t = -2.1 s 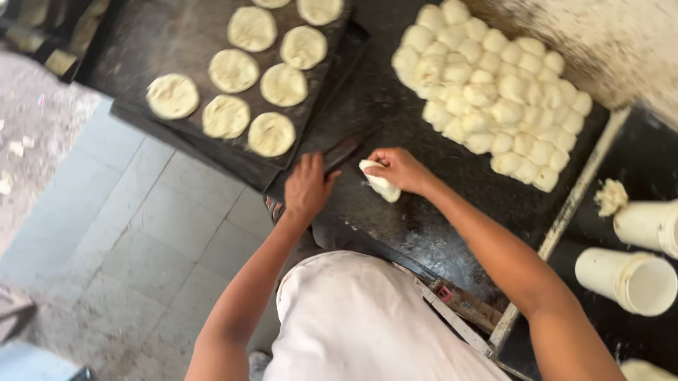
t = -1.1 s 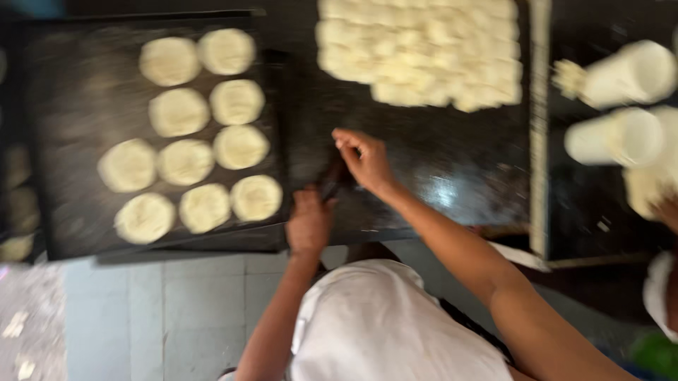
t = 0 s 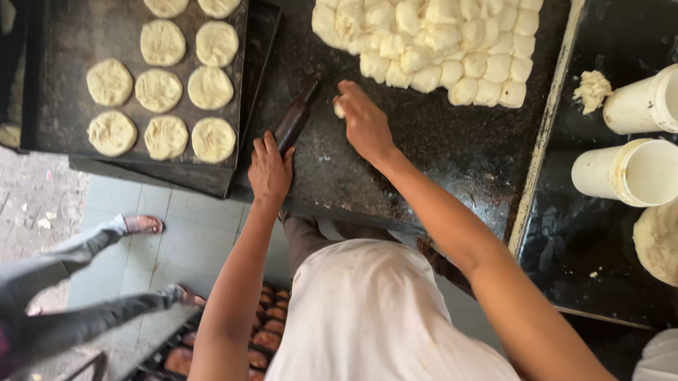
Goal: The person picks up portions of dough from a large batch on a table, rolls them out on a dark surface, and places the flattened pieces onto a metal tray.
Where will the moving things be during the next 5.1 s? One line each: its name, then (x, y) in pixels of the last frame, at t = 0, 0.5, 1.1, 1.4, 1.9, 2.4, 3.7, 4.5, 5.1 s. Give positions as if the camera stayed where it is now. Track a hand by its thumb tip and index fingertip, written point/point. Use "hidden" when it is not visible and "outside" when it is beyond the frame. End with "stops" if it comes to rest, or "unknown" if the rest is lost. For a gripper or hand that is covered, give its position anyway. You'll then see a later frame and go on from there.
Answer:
dark wooden rolling pin: (291, 125) (296, 114) (336, 140) (305, 131) (305, 125) (307, 119) (296, 112) (312, 101) (293, 127)
piece of dough: (341, 108) (335, 133) (343, 146) (347, 141) (129, 30) hidden outside stops
piece of dough: hidden hidden hidden hidden hidden hidden (369, 37) (355, 117) (336, 133)
left hand: (291, 150)/(265, 133) (301, 134)/(275, 123) (331, 143)/(311, 119) (310, 150)/(288, 134) (304, 148)/(285, 126) (307, 141)/(298, 118) (296, 136)/(274, 119) (317, 131)/(293, 111) (293, 155)/(273, 136)
right hand: (354, 119)/(340, 105) (312, 165)/(321, 129) (364, 105)/(363, 102) (357, 130)/(363, 120) (153, 18)/(152, 28) unknown

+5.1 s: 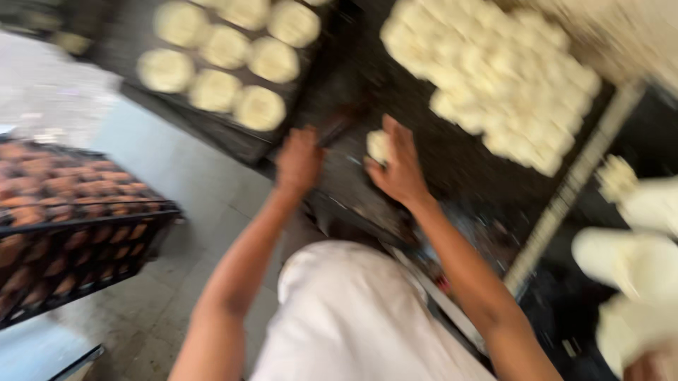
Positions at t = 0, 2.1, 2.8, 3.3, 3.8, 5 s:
dark wooden rolling pin: (335, 127) (331, 130) (329, 121) (323, 96) (327, 95) (368, 121)
piece of dough: (378, 146) outside stops
piece of dough: hidden hidden (435, 94) (387, 127) (384, 106) (383, 127)
left hand: (325, 153)/(312, 129) (321, 141)/(326, 116) (313, 136)/(307, 108) (312, 120)/(297, 94) (314, 120)/(300, 94) (354, 135)/(344, 110)
right hand: (371, 166)/(394, 125) outside (434, 88)/(458, 66) (387, 146)/(381, 126) (388, 125)/(377, 112) (407, 120)/(414, 102)

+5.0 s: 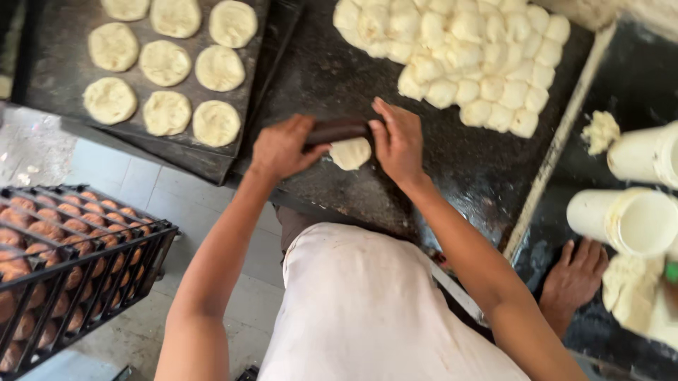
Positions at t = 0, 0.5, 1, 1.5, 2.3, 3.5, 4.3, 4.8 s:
dark wooden rolling pin: (337, 130) (356, 138) (315, 121) (333, 134) (367, 185) hidden (374, 153) (372, 149)
piece of dough: (350, 151) (350, 151) (349, 152) (372, 159) (380, 160) (116, 85) (138, 88) (138, 88)
piece of dough: hidden hidden hidden hidden hidden hidden (509, 69) (435, 150)
left hand: (327, 146)/(311, 122) (343, 154)/(335, 126) (317, 143)/(293, 137) (332, 153)/(307, 138) (351, 190)/(347, 166) (353, 180)/(354, 164) (362, 176)/(351, 150) (364, 176)/(350, 153)
right hand: (378, 124)/(380, 104) (387, 136)/(389, 133) (358, 146)/(366, 135) (346, 186)/(358, 147) (408, 159)/(414, 142) (117, 101)/(114, 94) (514, 85)/(509, 85) (446, 160)/(443, 139)

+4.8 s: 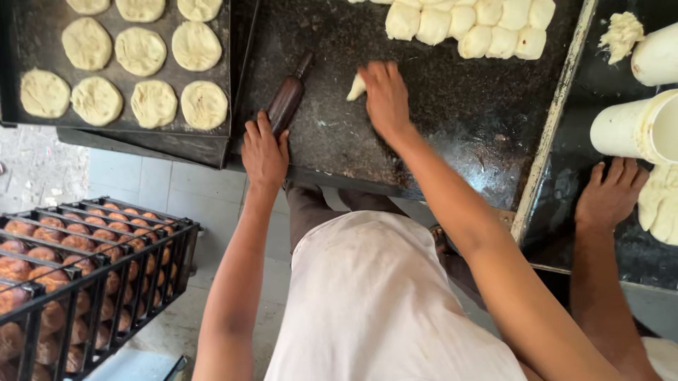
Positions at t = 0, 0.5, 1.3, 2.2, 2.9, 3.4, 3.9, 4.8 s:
dark wooden rolling pin: (285, 104) (282, 107) (314, 134) (271, 135) (262, 125) (260, 111) (267, 105) (304, 99)
piece of dough: (358, 86) (336, 112) (320, 131) outside (3, 64) stops
piece of dough: (403, 21) (403, 21) (403, 21) (403, 21) (403, 21) (342, 98) (317, 110) (313, 99)
left hand: (286, 136)/(262, 115) (284, 136)/(259, 118) (312, 147)/(289, 128) (276, 146)/(259, 129) (257, 148)/(234, 126) (262, 132)/(236, 118) (272, 130)/(244, 116) (299, 111)/(283, 87)
right hand: (372, 93)/(361, 70) (312, 164)/(329, 105) (342, 96)/(339, 87) (8, 43)/(1, 43) (318, 79)/(324, 61) (346, 99)/(331, 88) (327, 114)/(306, 91) (326, 57)/(322, 49)

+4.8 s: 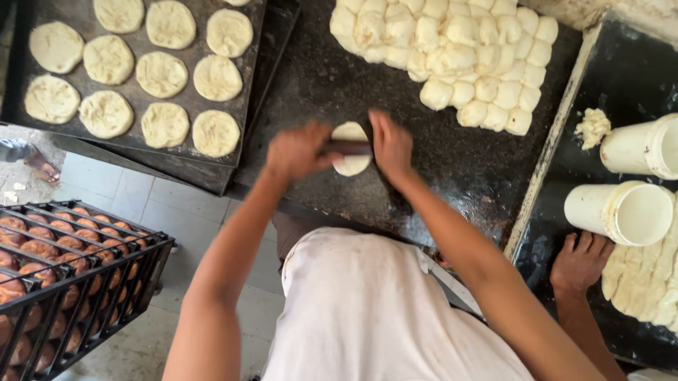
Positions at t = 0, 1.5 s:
dark wooden rolling pin: (343, 147) (299, 153)
left hand: (336, 157)/(324, 130) (289, 174)/(272, 153)
right hand: (373, 115)/(371, 106) (314, 115)/(316, 102)

